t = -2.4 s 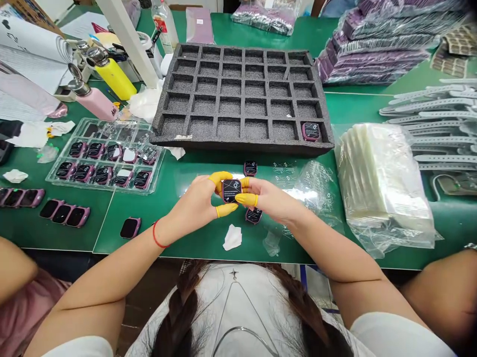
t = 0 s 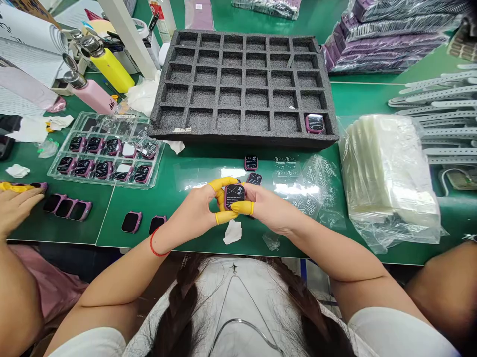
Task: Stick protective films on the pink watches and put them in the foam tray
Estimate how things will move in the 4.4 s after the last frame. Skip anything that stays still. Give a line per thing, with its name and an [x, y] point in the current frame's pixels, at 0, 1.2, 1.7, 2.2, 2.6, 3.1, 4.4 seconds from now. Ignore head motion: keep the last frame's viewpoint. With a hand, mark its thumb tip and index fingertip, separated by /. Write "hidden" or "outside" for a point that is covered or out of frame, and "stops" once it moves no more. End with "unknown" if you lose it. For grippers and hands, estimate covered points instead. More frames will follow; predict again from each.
pink smartwatch with printed film: [235, 195] [291, 122] stops
pink smartwatch with printed film: hidden [232, 186] [240, 176] [226, 119] stops
pink smartwatch with printed film: [255, 179] [255, 179] [255, 179] [255, 179] [255, 180] [254, 180] [257, 122]
left hand: [237, 211]/[238, 185] [234, 196]/[235, 180] [243, 184]/[243, 163] [231, 130]/[228, 107] [253, 188]/[258, 171] [257, 186]/[257, 171] [258, 203]/[264, 188]
right hand: [224, 210]/[223, 202] [275, 149]/[269, 145] [251, 189]/[245, 184] [265, 183]/[264, 181] [264, 189]/[266, 185] [260, 190]/[265, 188] [268, 176]/[265, 178]

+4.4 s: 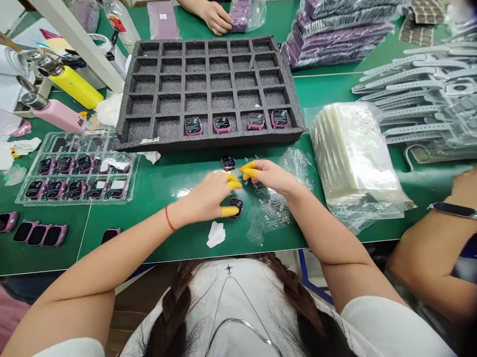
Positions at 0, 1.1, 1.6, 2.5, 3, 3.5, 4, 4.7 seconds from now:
pink smartwatch with printed film: [236, 207] [224, 186] [230, 195] [229, 195] [173, 123] [168, 127] stops
pink smartwatch with printed film: [228, 162] [228, 162] [228, 162] [228, 162] [228, 162] [227, 163] [226, 175] [168, 140]
left hand: [235, 203]/[240, 187] [228, 198]/[220, 184] [227, 207]/[227, 195] [226, 206]/[228, 190] [181, 143]/[174, 120] [229, 171]/[224, 154] [229, 187]/[227, 170] [177, 154]/[170, 130]
right hand: [243, 175]/[241, 177] [229, 200]/[227, 194] [230, 201]/[234, 200] [239, 197]/[239, 201] [232, 190]/[229, 191] [238, 178]/[235, 178] [235, 190]/[231, 182] [234, 192]/[227, 185]

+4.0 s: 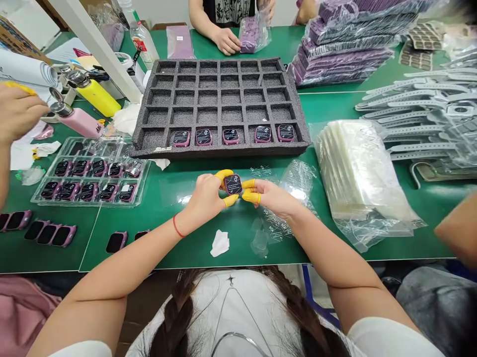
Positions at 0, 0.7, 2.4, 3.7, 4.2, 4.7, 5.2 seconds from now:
pink smartwatch with printed film: [233, 184] [182, 149] [173, 124] stops
pink smartwatch with black screen: [142, 236] [142, 236] [143, 242] [191, 242] [192, 242] [196, 231] [194, 226]
small white cleaning wipe: [220, 243] [220, 243] [220, 243] hidden [191, 234] [211, 250] [189, 248]
left hand: [235, 196]/[234, 179] [188, 163]/[182, 140] [143, 255]/[143, 234] [194, 250]/[187, 221] [195, 249]/[187, 222] [195, 242]/[190, 218] [121, 248]/[121, 224]
right hand: [241, 199]/[237, 191] [240, 201]/[233, 194] [209, 202]/[204, 198] unknown

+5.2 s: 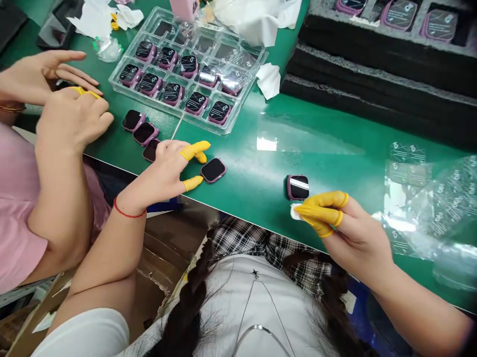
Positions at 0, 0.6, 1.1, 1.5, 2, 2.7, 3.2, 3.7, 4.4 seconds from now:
pink smartwatch with black screen: [213, 171] [253, 189] [253, 191] [258, 188] [273, 179] stops
pink smartwatch with black screen: [152, 150] [152, 150] [152, 150] [152, 150] [157, 153] [235, 189] [235, 191] [246, 170] [245, 166]
small white cleaning wipe: [297, 211] [262, 187] [254, 184] [268, 215] [281, 214] [240, 184] [231, 182] [259, 219] [273, 216]
left hand: [199, 175]/[206, 147] [252, 201]/[261, 164] [254, 204]/[260, 164] [265, 199]/[272, 171] [160, 158]/[139, 145] [232, 201]/[235, 162] [235, 199]/[235, 163] [241, 180]/[249, 141] [167, 140]/[142, 123]
right hand: [307, 215]/[294, 213] [272, 190]/[262, 189] [258, 194]/[250, 195] [282, 220]/[265, 219] [296, 217]/[279, 215] [251, 185]/[243, 188] [239, 190]/[236, 195] [274, 226]/[260, 222] [288, 220]/[271, 216]

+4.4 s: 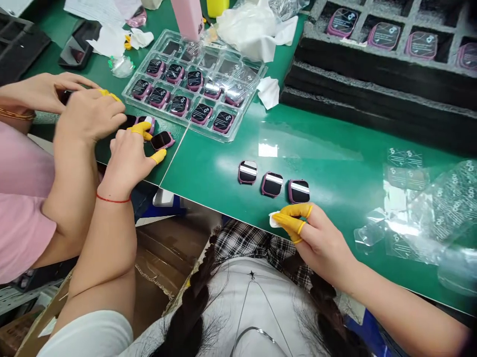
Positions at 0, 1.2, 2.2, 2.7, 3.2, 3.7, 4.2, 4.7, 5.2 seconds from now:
pink smartwatch with black screen: [162, 141] [256, 208] [218, 165] stops
pink smartwatch with black screen: [146, 125] [146, 125] [163, 130] [253, 214] stops
small white cleaning wipe: [274, 219] [249, 218] [273, 223] [274, 216] [254, 219] [268, 233] [259, 216] [249, 231] [247, 230]
left hand: [174, 148]/[151, 132] [255, 219]/[260, 185] [172, 143]/[165, 119] [245, 219]/[253, 195] [260, 227]/[263, 190] [260, 229]/[262, 192] [258, 225]/[262, 192] stops
right hand: [290, 223]/[272, 219] [259, 222]/[250, 222] [290, 229]/[270, 225] [286, 220]/[273, 216] [259, 223]/[253, 221] [280, 237]/[266, 235] [260, 224]/[255, 224] [259, 227]/[253, 229] [257, 227]/[252, 229]

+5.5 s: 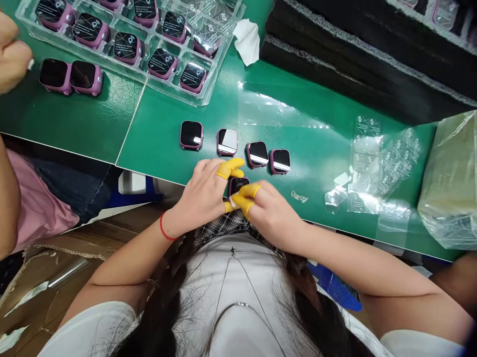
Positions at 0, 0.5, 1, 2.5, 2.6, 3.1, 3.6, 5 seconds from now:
pink smartwatch with black screen: [238, 187] [239, 188] [239, 188] [152, 127] stops
pink smartwatch with black screen: [86, 77] [86, 77] [86, 77] [244, 184] [261, 192] [262, 191] [267, 195] [262, 152]
small white cleaning wipe: [233, 201] [235, 203] [244, 192] [288, 190] [281, 188] [265, 182] [257, 185] [390, 143]
left hand: [240, 194]/[244, 164] [241, 196]/[244, 163] [242, 200]/[243, 163] [233, 188]/[241, 162] [251, 203]/[268, 177] [254, 204]/[260, 171] [250, 200]/[259, 167] [381, 152]/[397, 126]
right hand: [239, 199]/[235, 205] [245, 209]/[238, 213] [249, 198]/[240, 196] [292, 193]/[283, 190] [284, 192]/[275, 188] [261, 194]/[252, 193] [257, 191]/[251, 193] [357, 231]/[356, 221]

